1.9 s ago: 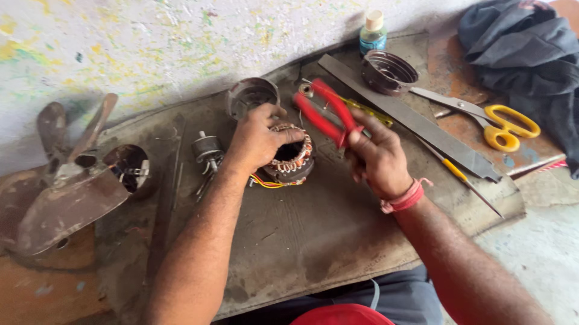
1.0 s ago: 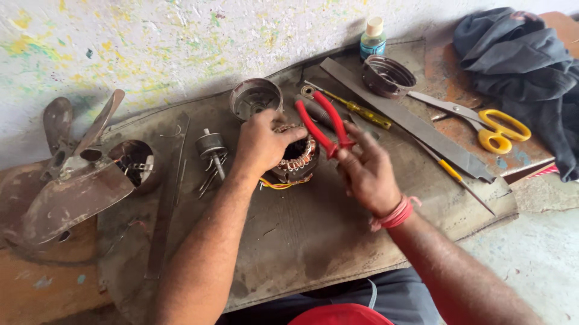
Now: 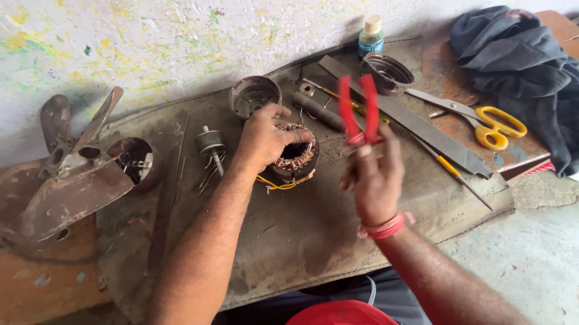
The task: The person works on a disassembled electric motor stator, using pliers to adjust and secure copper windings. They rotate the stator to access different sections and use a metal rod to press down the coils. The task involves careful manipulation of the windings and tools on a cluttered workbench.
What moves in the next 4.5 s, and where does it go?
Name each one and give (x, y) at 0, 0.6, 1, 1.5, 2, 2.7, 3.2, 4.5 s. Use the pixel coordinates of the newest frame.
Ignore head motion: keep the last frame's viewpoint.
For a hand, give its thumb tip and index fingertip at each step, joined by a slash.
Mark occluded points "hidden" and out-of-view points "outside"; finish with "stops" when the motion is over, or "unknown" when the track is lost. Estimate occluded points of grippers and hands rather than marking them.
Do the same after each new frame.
red-handled pliers: (361, 119) (333, 148) (355, 128) (351, 130) (361, 122) (336, 131) (368, 104) (330, 121)
left hand: (308, 137)/(285, 115) (309, 136)/(287, 118) (292, 133)/(282, 119) (291, 136)/(287, 115) (301, 131)/(291, 115) (317, 136)/(295, 123) (302, 137)/(296, 122) (306, 135)/(289, 108)
right hand: (358, 148)/(364, 124) (345, 172)/(351, 149) (367, 153)/(374, 131) (368, 157)/(366, 138) (370, 151)/(364, 128) (354, 147)/(358, 129) (374, 136)/(374, 111) (351, 127)/(345, 105)

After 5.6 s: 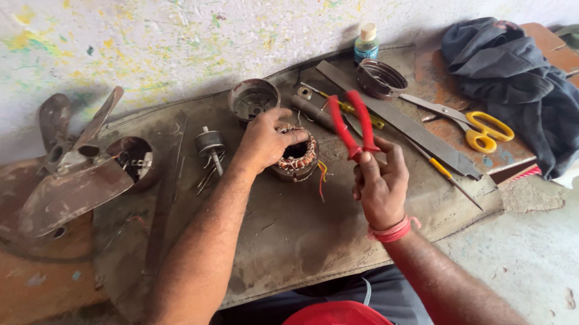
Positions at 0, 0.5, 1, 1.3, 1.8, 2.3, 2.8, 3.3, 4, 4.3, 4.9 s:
motor stator with copper windings: (294, 153) (294, 152) (290, 152) (291, 154) (287, 155) (291, 156) (284, 147) (285, 153) (296, 159) stops
red-handled pliers: (356, 132) (358, 137) hidden hidden hidden (333, 142) (358, 142) (365, 137) (331, 126) (347, 116) (327, 132)
left hand: (305, 137)/(287, 113) (286, 126)/(283, 115) (283, 136)/(278, 125) (280, 137)/(278, 130) (271, 142)/(262, 118) (292, 185)/(291, 154) (320, 157)/(300, 113) (274, 133)/(273, 121) (304, 144)/(297, 130) (306, 143)/(286, 122) (306, 142)/(283, 125)
right hand: (353, 160)/(358, 148) (373, 140)/(382, 129) (302, 142)/(318, 142) (300, 143)/(315, 139) (304, 134)/(311, 115) (333, 145)/(331, 130) (359, 155)/(373, 131) (363, 150)/(357, 139) (333, 148)/(342, 119) (340, 134)/(347, 108) (338, 136)/(339, 106)

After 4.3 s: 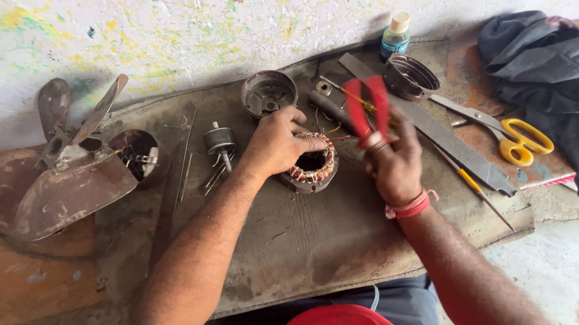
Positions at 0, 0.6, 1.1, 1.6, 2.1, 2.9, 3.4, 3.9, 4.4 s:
red-handled pliers: (371, 119) (347, 135) (343, 132) (342, 126) (369, 119) (371, 92) (347, 97) (339, 113) (362, 131)
left hand: (323, 147)/(302, 120) (323, 145)/(299, 123) (322, 145)/(298, 124) (319, 144)/(303, 126) (317, 144)/(306, 128) (321, 147)/(289, 115) (319, 147)/(286, 115) (318, 147)/(291, 118) (312, 144)/(290, 119)
right hand: (362, 140)/(372, 110) (360, 142)/(362, 107) (360, 137)/(359, 101) (358, 131)/(349, 100) (382, 132)/(380, 103) (370, 114)/(376, 86) (359, 114)/(351, 92) (356, 125)/(343, 102) (380, 144)/(376, 123)

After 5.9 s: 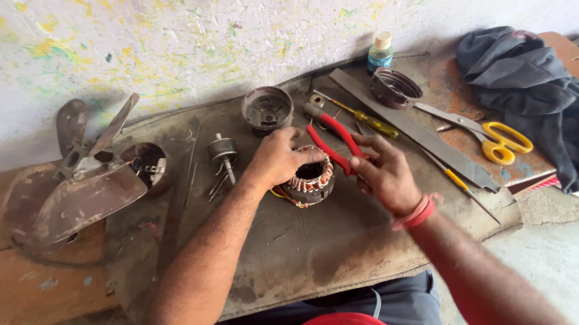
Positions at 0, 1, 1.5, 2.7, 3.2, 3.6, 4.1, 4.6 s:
motor stator with copper windings: (308, 174) (300, 175) (294, 176) (298, 177) (306, 169) stops
red-handled pliers: (341, 149) (374, 143) (343, 128) (387, 155) stops
left hand: (320, 156)/(297, 133) (297, 139)/(283, 126) (311, 203)/(270, 128) (302, 158)/(306, 144) (292, 148)/(280, 151) (290, 153)/(286, 152) (294, 152)/(283, 148) (306, 151)/(302, 144)
right hand: (358, 149)/(357, 129) (384, 162)/(387, 146) (362, 147)/(362, 121) (363, 173)/(372, 153) (302, 205)/(318, 141) (302, 205)/(319, 144) stops

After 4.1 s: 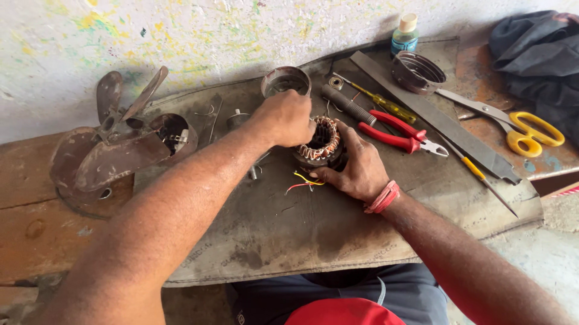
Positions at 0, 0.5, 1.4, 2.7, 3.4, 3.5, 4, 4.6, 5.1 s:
motor stator with copper windings: (320, 144) (319, 144) (322, 143) (312, 146) (309, 143) (308, 143) (314, 149) stops
left hand: (309, 126)/(298, 122) (320, 125)/(317, 119) (312, 113)/(291, 133) (304, 128)/(302, 125) (302, 110)/(272, 125) (306, 130)/(275, 131) (308, 137)/(303, 121) (304, 135)/(304, 126) (304, 131)/(302, 127)
right hand: (312, 174)/(334, 120) (311, 174)/(335, 119) (313, 180)/(341, 113) (312, 174)/(329, 120) (312, 175)/(331, 117) (311, 176)/(329, 117) (314, 185)/(328, 120) stops

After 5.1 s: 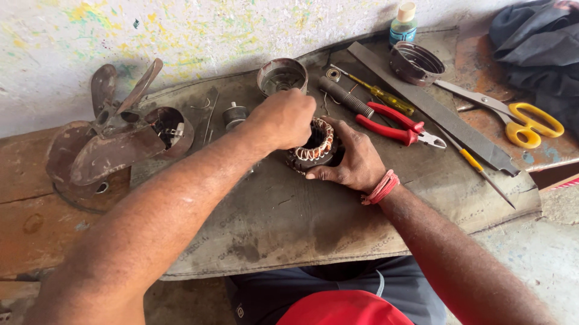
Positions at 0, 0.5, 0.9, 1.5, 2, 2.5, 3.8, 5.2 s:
left hand: (300, 123)/(298, 120) (305, 123)/(302, 119) (306, 107)/(296, 112) (301, 126)/(304, 118) (304, 128)/(290, 124) (303, 129)/(296, 126) (320, 126)/(311, 115) (314, 182)/(305, 151)

